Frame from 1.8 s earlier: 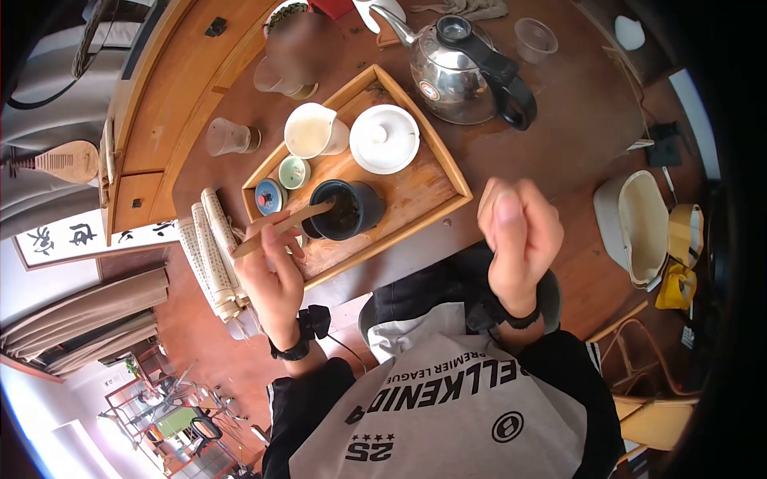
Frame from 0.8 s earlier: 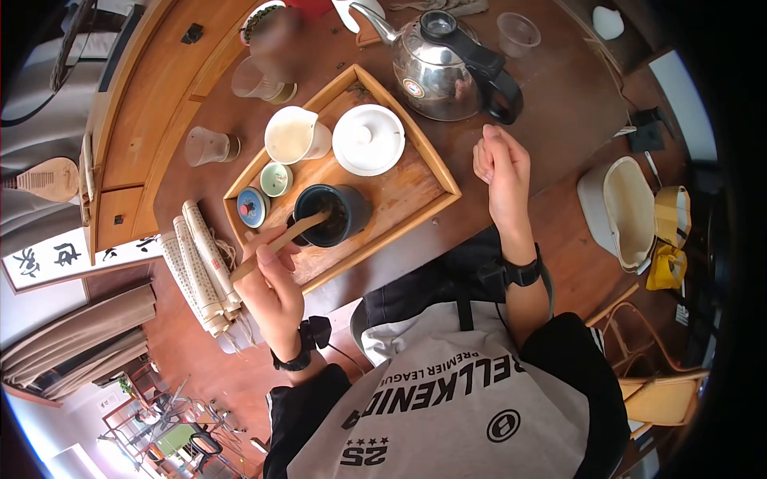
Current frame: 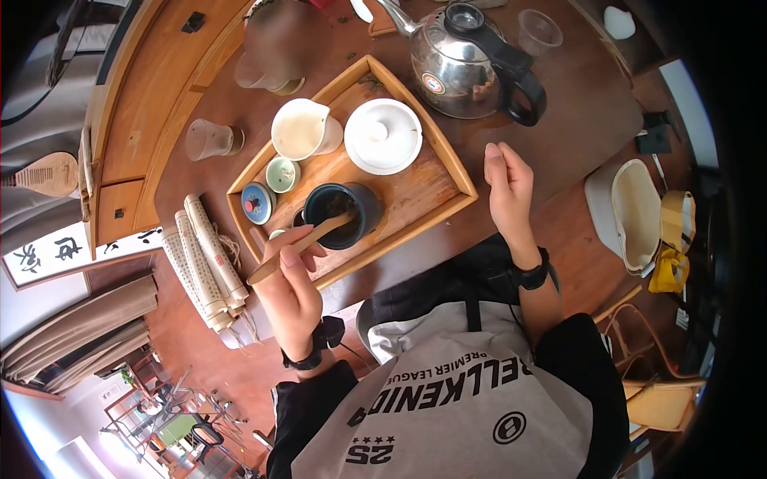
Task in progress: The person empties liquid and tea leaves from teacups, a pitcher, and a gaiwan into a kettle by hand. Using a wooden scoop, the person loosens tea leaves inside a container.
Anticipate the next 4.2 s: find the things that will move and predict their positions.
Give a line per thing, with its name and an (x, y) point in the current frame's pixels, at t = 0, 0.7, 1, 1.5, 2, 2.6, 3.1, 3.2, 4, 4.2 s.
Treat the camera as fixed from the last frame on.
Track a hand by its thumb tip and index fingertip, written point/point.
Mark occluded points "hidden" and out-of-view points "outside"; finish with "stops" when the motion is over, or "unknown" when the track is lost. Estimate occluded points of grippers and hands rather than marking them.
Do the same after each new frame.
wooden tea scoop: (300, 247) (295, 248) (293, 256) (293, 262) (282, 267) (286, 245) (285, 245) (286, 245) (300, 255) (300, 255)
left hand: (280, 248)/(299, 230) (280, 248)/(303, 233) (274, 258)/(295, 242) (275, 264)/(294, 250) (257, 276)/(275, 254) (266, 247)/(285, 233) (268, 248)/(284, 230) (266, 250)/(282, 231) (280, 258)/(297, 241) (283, 256)/(299, 239)

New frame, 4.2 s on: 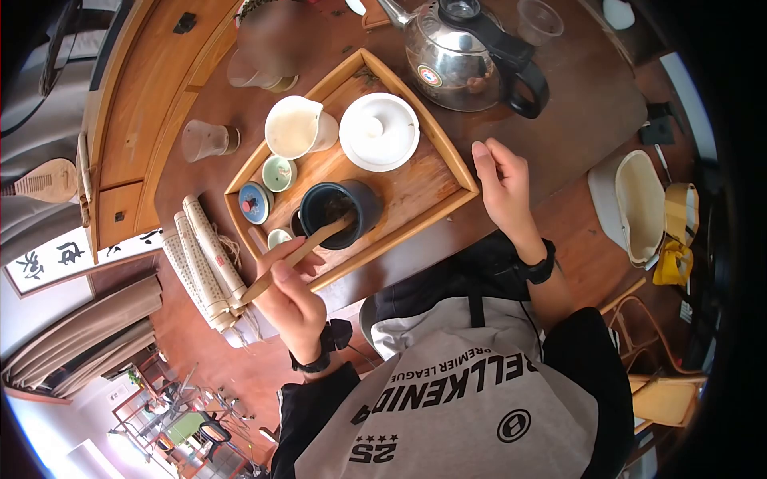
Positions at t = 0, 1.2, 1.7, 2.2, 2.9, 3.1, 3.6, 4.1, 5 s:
wooden tea scoop: (296, 257) (278, 259) (280, 251) (278, 247) (286, 261) (286, 256) (284, 260) (284, 250) (270, 236)
left hand: (278, 260)/(295, 241) (257, 258)/(280, 244) (253, 254)/(276, 240) (257, 249)/(279, 233) (260, 267)/(282, 246) (265, 257)/(289, 243) (258, 261)/(286, 246) (271, 245)/(288, 238) (254, 236)/(274, 228)

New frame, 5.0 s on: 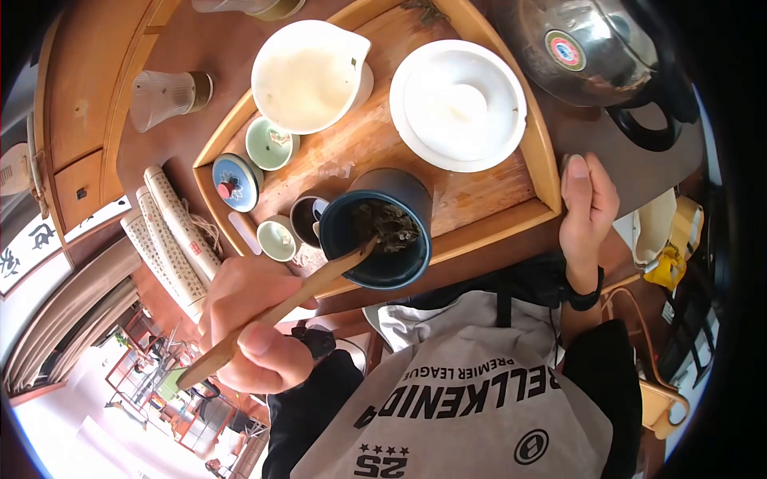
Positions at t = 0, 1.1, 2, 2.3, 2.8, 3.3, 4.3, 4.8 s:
wooden tea scoop: (280, 310) (282, 288) (267, 274) (264, 274) (264, 271) (270, 263) (262, 252) (268, 242)
left hand: (256, 330)/(281, 280) (240, 335)/(267, 282) (184, 324)/(224, 272) (171, 333)/(215, 267) (167, 324)/(209, 260) (183, 296)/(227, 248) (184, 258)/(231, 241) (190, 233)/(245, 236)

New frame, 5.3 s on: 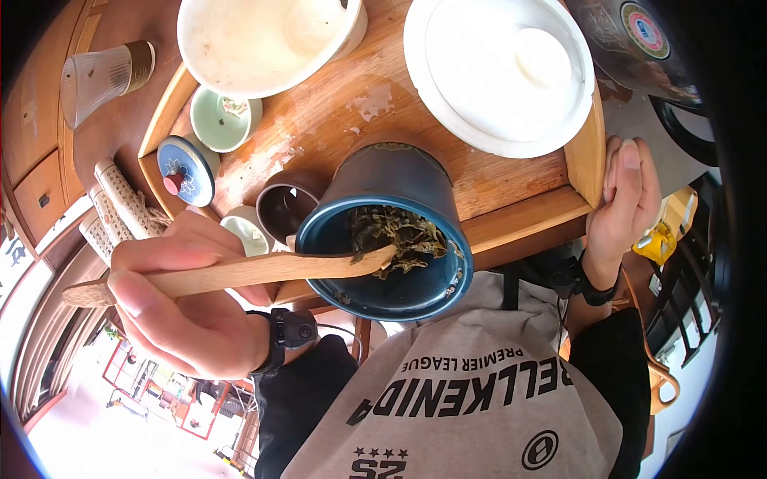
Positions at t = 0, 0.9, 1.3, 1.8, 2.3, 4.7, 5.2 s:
wooden tea scoop: (228, 274) (221, 308) (238, 332) (247, 340) (236, 327) (239, 317) (243, 337)
left hand: (111, 286)/(187, 267) (104, 339)/(170, 290) (131, 370)/(202, 310) (136, 379)/(211, 316) (126, 380)/(195, 314) (119, 358)/(192, 303) (130, 384)/(196, 329)

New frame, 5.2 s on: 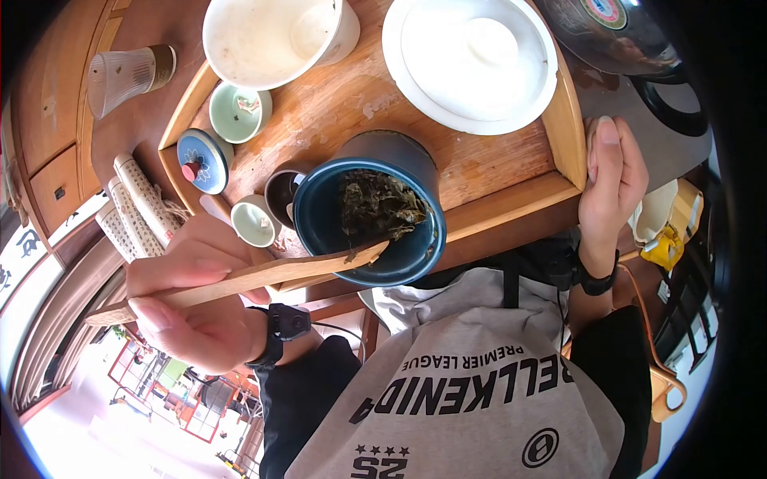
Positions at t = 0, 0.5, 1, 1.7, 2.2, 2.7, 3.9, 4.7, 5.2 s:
wooden tea scoop: (240, 281) (248, 285) (245, 286) (256, 305) (260, 312) (232, 344) (263, 362) (270, 422) (296, 347)
left hand: (132, 316)/(200, 270) (145, 324)/(214, 271) (142, 325)/(207, 269) (163, 369)/(229, 296) (188, 391)/(240, 301) (144, 420)/(183, 345) (199, 441)/(206, 351) outside/(211, 454) (277, 392)/(265, 308)

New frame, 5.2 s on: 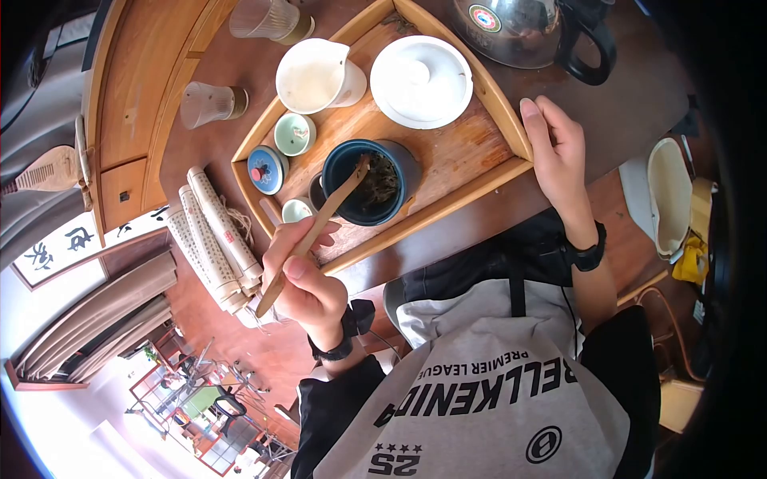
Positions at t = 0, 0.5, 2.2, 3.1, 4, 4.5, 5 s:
wooden tea scoop: (310, 237) (310, 252) (321, 251) (325, 256) (353, 276) (336, 267) (366, 257)
left hand: (291, 258)/(297, 217) (279, 285)/(301, 238) (315, 247)/(311, 232) (325, 243)/(325, 233) (355, 293)/(355, 267) (335, 277)/(328, 257) (361, 273)/(364, 245)

